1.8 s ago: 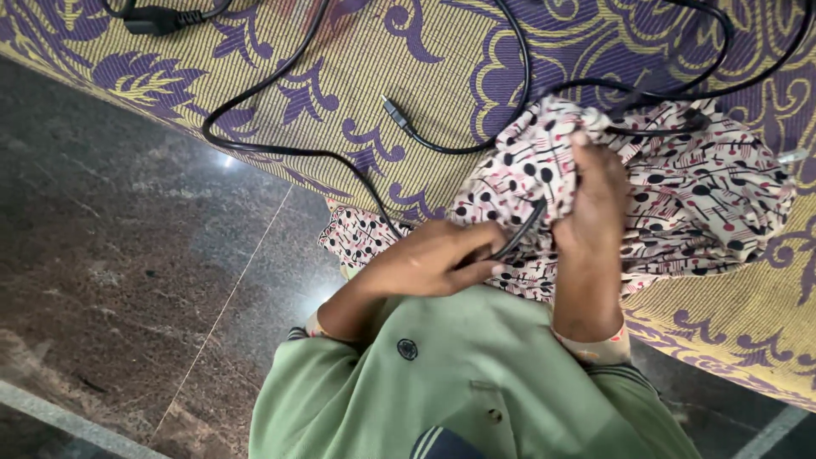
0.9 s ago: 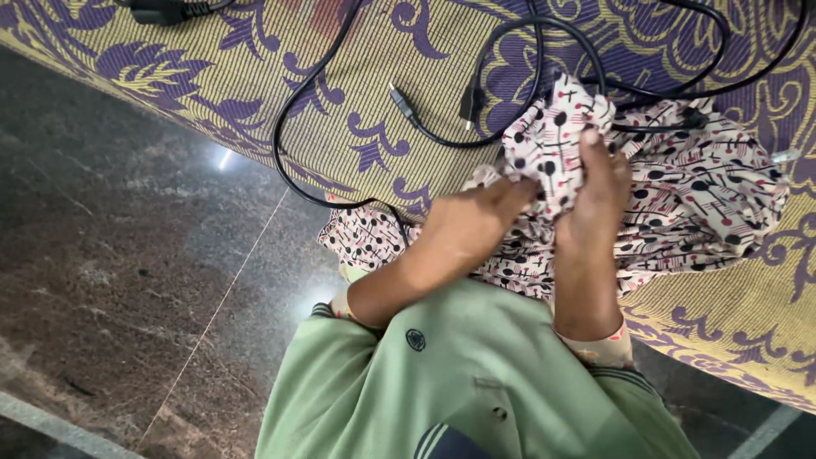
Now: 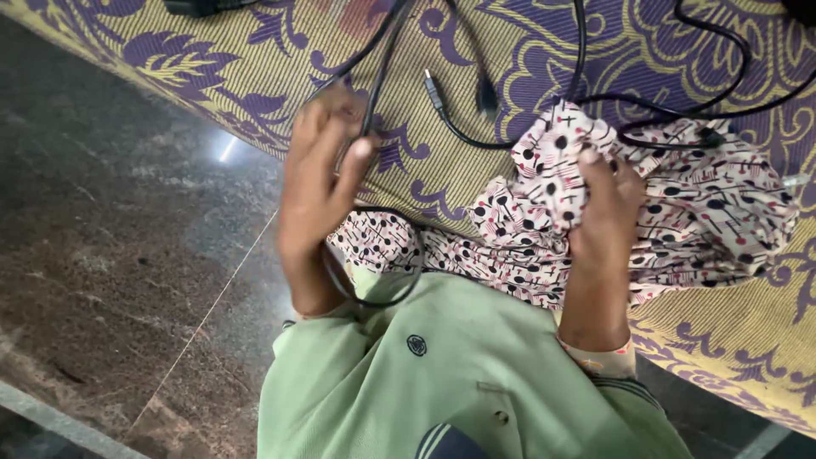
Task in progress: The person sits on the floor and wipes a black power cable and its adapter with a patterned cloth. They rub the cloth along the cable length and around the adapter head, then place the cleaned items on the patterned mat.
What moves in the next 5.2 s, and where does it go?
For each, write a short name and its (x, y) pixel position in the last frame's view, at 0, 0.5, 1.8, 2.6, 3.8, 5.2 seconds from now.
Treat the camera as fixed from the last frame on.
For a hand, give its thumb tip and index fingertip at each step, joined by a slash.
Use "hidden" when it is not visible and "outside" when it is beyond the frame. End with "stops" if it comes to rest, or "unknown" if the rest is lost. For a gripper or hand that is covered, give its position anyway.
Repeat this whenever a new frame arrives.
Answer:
white cloth with black and pink pattern: (657, 204) (630, 204) (556, 219) (675, 250) (667, 229) (657, 207)
thick black power cable: (363, 140) (363, 173) (301, 105) stops
kinked black cable: (701, 112) (701, 112) (701, 112) (701, 112) (675, 110) (679, 108)
left hand: (366, 148)/(361, 144) (354, 78)/(309, 31) (314, 157)/(265, 132) (526, 360)/(530, 323) (537, 195)/(544, 163) (529, 211)/(527, 183)
right hand: (585, 157)/(585, 143) (486, 175)/(503, 103) (502, 203)/(466, 174) (698, 353)/(766, 326) (779, 249)/outside (563, 226)/(578, 209)

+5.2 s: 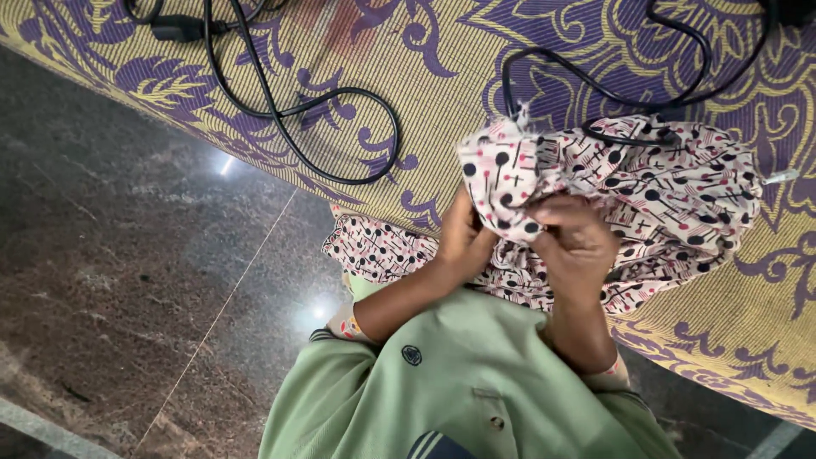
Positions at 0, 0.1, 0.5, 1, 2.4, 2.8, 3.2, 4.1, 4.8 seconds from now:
white cloth with black and pink pattern: (625, 204) (624, 205) (626, 209) (646, 219) (643, 215) (639, 213) (632, 198) (656, 215) (640, 211)
kinked black cable: (650, 105) (648, 104) (645, 113) (677, 116) (652, 115) (646, 117) (581, 87) (557, 199) (560, 174)
left hand: (505, 212)/(501, 185) (504, 212)/(498, 188) (506, 222)/(518, 189) (533, 238)/(531, 184) (539, 258)/(529, 231) (515, 239)/(512, 209) (511, 212)/(511, 194) (481, 247)/(466, 242) (521, 257)/(513, 240)
right hand: (535, 226)/(548, 208) (534, 229)/(535, 220) (524, 229)/(550, 202) (588, 176)/(584, 160) (602, 174)/(576, 177) (597, 160)/(572, 167) (627, 170)/(617, 155) (556, 187)/(544, 176) (528, 221)/(524, 207)

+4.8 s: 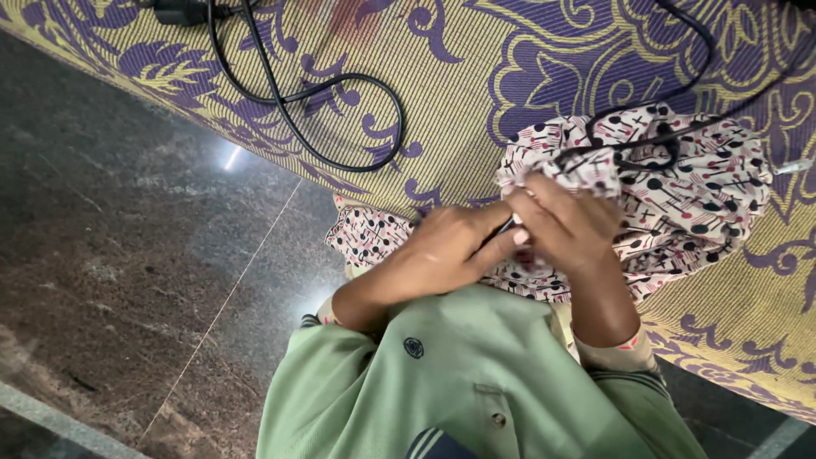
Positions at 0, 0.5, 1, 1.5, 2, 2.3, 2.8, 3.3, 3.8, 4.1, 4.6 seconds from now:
white cloth with black and pink pattern: (644, 198) (660, 192) (676, 193) (646, 194) (652, 192) (642, 197) (655, 197) (634, 203) (650, 200) (665, 193) (666, 175)
kinked black cable: (561, 159) (603, 127) (565, 204) (561, 169) (528, 230) (518, 229) (492, 205) (497, 217) (499, 186) (501, 128) (502, 158)
left hand: (520, 246)/(513, 229) (523, 264)/(517, 266) (522, 271)/(516, 284) (507, 238)/(513, 267) (516, 258)/(508, 260) (524, 255)/(518, 239) (487, 246)/(511, 238) (499, 258)/(487, 264) (490, 255)/(488, 213) (479, 179)/(502, 129) (507, 207)/(502, 193)
right hand: (528, 209)/(524, 195) (560, 189)/(555, 178) (577, 210)/(572, 171) (531, 205)/(526, 190) (532, 209)/(532, 188) (521, 196)/(521, 187) (568, 172)/(553, 160) (499, 195)/(489, 198) (554, 145)/(535, 135) (555, 157)/(541, 138) (576, 172)/(562, 148)

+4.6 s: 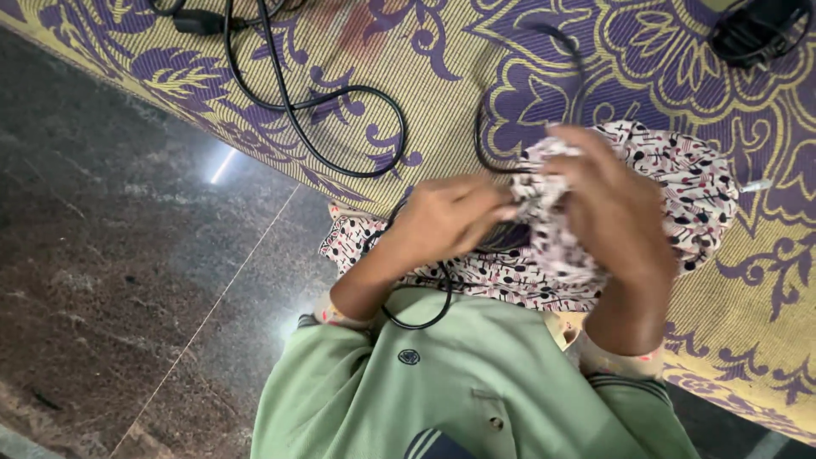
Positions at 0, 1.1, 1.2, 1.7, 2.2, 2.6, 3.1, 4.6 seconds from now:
white cloth with black and pink pattern: (650, 191) (600, 201) (594, 201) (655, 192) (649, 196) (651, 203) (651, 189) (604, 182)
kinked black cable: (504, 172) (570, 217) (552, 232) (515, 212) (503, 237) (535, 234) (510, 251) (490, 182)
left hand: (508, 217)/(503, 204) (522, 273)/(511, 268) (519, 274)/(530, 250) (505, 217)/(527, 232) (493, 282)/(490, 256) (515, 282)/(494, 271) (531, 269)/(541, 251) (470, 210)/(484, 195)
right hand: (570, 187)/(558, 165) (649, 129)/(623, 122) (634, 129)/(605, 124) (552, 178)/(540, 174) (534, 174)/(521, 169) (569, 164)/(553, 147) (532, 188)/(525, 158) (691, 134)/(670, 122)

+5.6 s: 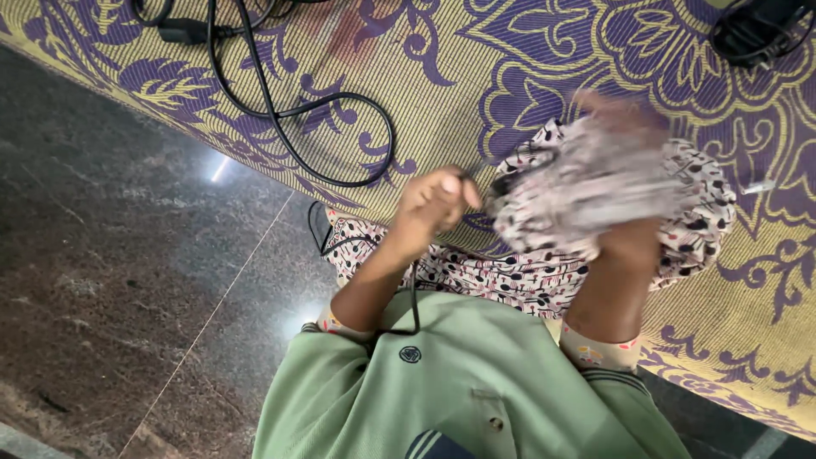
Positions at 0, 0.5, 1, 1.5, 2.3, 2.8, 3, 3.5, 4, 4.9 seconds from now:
white cloth with black and pink pattern: (606, 198) (582, 204) (598, 201) (609, 220) (606, 222) (590, 233) (607, 229) (650, 216) (633, 210) (514, 198)
kinked black cable: (472, 179) (493, 166) (436, 107) (509, 109) (519, 148) (605, 142) (666, 208) (601, 188) (515, 181) outside
left hand: (452, 185)/(471, 203) (490, 186)/(497, 175) (389, 167)/(413, 147) (498, 149)/(510, 117) (471, 124)/(475, 108) (502, 149)/(488, 71) (505, 224)/(505, 151) (449, 234)/(496, 214) (362, 199)/(356, 176) unknown
right hand: (557, 166)/(558, 135) (585, 152)/(582, 136) (656, 131)/(669, 110) (458, 227)/(512, 139) (419, 242)/(414, 230) (588, 247)/(574, 272) (681, 171)/(643, 188) (746, 136)/(711, 137) (689, 136)/(670, 128) (324, 135)/(360, 59)

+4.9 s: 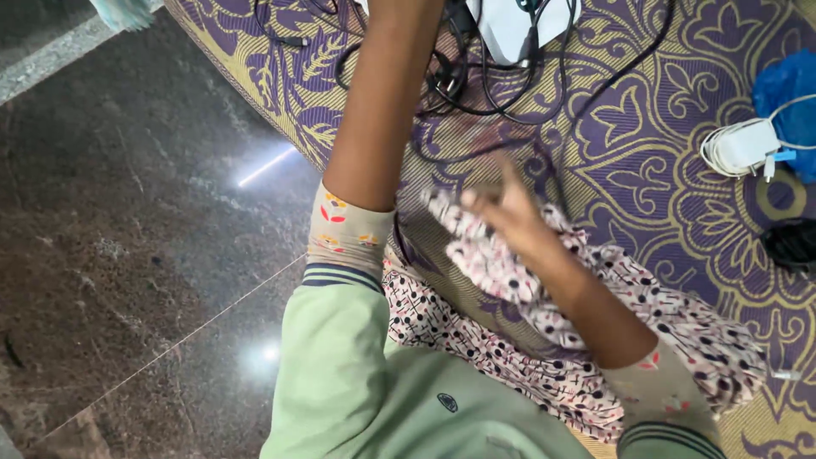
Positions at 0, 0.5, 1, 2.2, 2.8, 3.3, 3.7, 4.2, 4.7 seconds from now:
white cloth with black and pink pattern: (599, 300) (548, 210) (565, 212) (794, 439) (751, 406) (733, 399) (757, 398) (736, 386) (722, 389)
kinked black cable: (580, 115) (586, 43) (554, 40) (513, 133) stops
black adapter with wrapped cord: (791, 242) (791, 242) (791, 242) (791, 242) outside (772, 277) (688, 292) (650, 279) (625, 264)
right hand: (466, 194)/(500, 151) (495, 38)/(525, 12) (524, 69)/(553, 67) outside (690, 354)/(729, 348) (700, 357)/(709, 361) (653, 333)/(683, 323) (647, 315)/(660, 313) (671, 318)/(677, 322)

